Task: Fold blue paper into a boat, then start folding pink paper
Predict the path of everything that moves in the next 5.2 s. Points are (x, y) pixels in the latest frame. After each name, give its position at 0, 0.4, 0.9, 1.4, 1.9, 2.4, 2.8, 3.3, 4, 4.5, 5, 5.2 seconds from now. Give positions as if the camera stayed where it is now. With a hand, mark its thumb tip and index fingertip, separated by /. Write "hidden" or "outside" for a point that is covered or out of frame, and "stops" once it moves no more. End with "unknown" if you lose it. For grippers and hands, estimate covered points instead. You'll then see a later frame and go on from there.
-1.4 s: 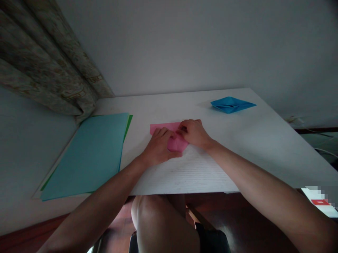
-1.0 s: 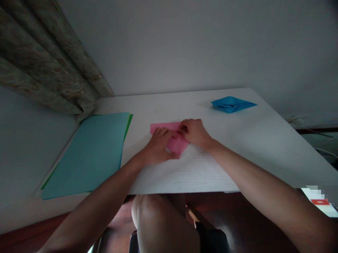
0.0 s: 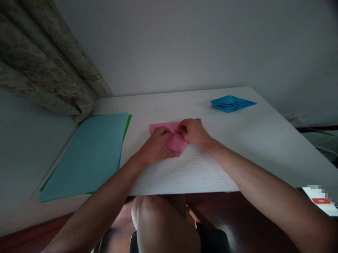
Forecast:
left hand: (178, 154)/(176, 139) (179, 156)/(177, 142) (178, 148)/(177, 140) (180, 153)/(179, 141) (180, 151)/(178, 139) (179, 147)/(178, 136) (177, 146)/(177, 136) (179, 146)/(179, 135) (181, 150)/(178, 136) (180, 148)/(178, 136) (176, 143)/(177, 134) (174, 142)/(178, 134)
right hand: (179, 129)/(180, 132) (179, 129)/(180, 132) (179, 129)/(180, 132) (179, 129)/(179, 131) (179, 128)/(179, 131) (178, 128)/(178, 130) (178, 129)/(177, 130) (181, 128)/(180, 120) (182, 140)/(198, 116) (188, 127)/(210, 110) (192, 126)/(205, 106) (187, 131)/(200, 109)

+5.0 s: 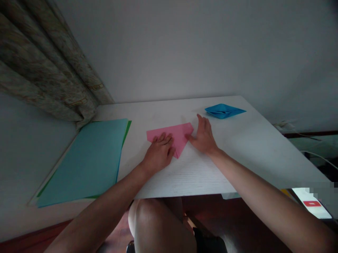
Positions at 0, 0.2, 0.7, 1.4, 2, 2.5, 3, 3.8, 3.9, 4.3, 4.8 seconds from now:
pink folded paper: (173, 138) (173, 137) (173, 138) (173, 137) (173, 137) (168, 134) stops
left hand: (173, 148)/(174, 139) (172, 146)/(175, 139) (172, 146)/(174, 139) (173, 151)/(173, 138) (178, 156)/(173, 138) (165, 143)/(165, 128) (172, 146)/(171, 134) (170, 144)/(171, 132) (169, 144)/(171, 132) (165, 140)/(169, 130) (166, 140)/(168, 130)
right hand: (188, 132)/(199, 114) (183, 137)/(195, 116) (173, 152)/(184, 123) (175, 151)/(187, 121) (185, 134)/(204, 116) (195, 129)/(191, 122) (175, 142)/(174, 137) (185, 133)/(183, 129) (187, 131)/(186, 128) (187, 132)/(186, 130) (173, 152)/(169, 154)

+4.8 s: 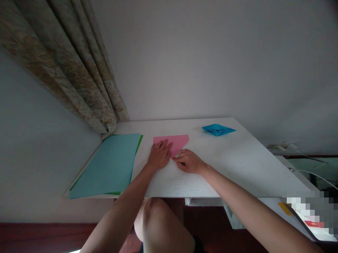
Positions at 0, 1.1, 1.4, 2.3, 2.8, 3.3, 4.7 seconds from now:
right hand: (176, 161)/(172, 163) (189, 144)/(188, 142) (183, 147)/(183, 147) (188, 144)/(188, 143) (178, 155)/(181, 161) (174, 158)/(172, 161) (171, 154)/(169, 153)

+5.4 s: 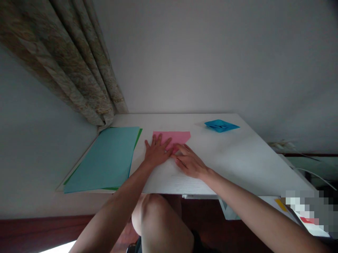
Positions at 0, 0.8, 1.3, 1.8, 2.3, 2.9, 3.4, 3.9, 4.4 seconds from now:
pink folded paper: (172, 141) (171, 140) (170, 138) (171, 138) (170, 140) (174, 160) (171, 160) (173, 161) (170, 161)
right hand: (175, 161)/(169, 156) (190, 141)/(188, 135) (174, 145)/(170, 137) (181, 134)/(184, 125) (172, 139)/(172, 131) (178, 168)/(175, 151) (171, 154)/(185, 136) (153, 161)/(162, 134) (169, 158)/(176, 138)

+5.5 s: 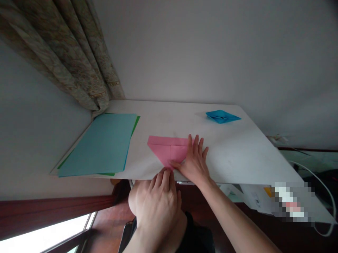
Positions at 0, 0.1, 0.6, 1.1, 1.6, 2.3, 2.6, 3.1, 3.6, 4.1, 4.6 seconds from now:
pink folded paper: (171, 150) (171, 150) (171, 151) (170, 150) (170, 150) (170, 140) (169, 137) (169, 140) stops
left hand: (173, 188)/(172, 176) (172, 187)/(172, 176) (166, 191)/(168, 168) (177, 187)/(173, 170) (188, 193)/(174, 160) (170, 145)/(168, 129) (167, 136)/(166, 126) (162, 135)/(161, 127) (162, 134)/(162, 128) (162, 133)/(159, 131) (163, 133)/(160, 132)
right hand: (171, 158)/(191, 135) (170, 155)/(192, 135) (171, 145)/(194, 134) (171, 145)/(193, 135) (171, 150)/(194, 136) (184, 136)/(185, 128) (182, 131)/(179, 127) (183, 131)/(186, 128) (183, 133)/(185, 132) (180, 134)/(180, 130) (177, 133)/(176, 133)

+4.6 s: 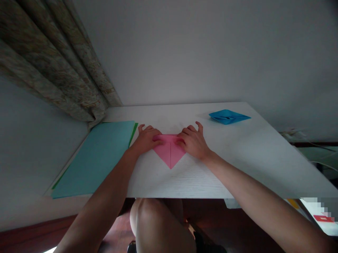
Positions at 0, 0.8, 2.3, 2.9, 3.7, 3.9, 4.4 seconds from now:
left hand: (163, 140)/(160, 139) (157, 143)/(153, 142) (166, 145)/(166, 147) (161, 149)/(167, 146) (162, 153)/(169, 149) (162, 155)/(170, 150) (150, 156)/(161, 149)
right hand: (179, 139)/(177, 139) (185, 142)/(184, 143) (178, 146)/(176, 148) (182, 148)/(178, 147) (178, 156)/(169, 151) (179, 156)/(169, 150) (191, 157)/(179, 151)

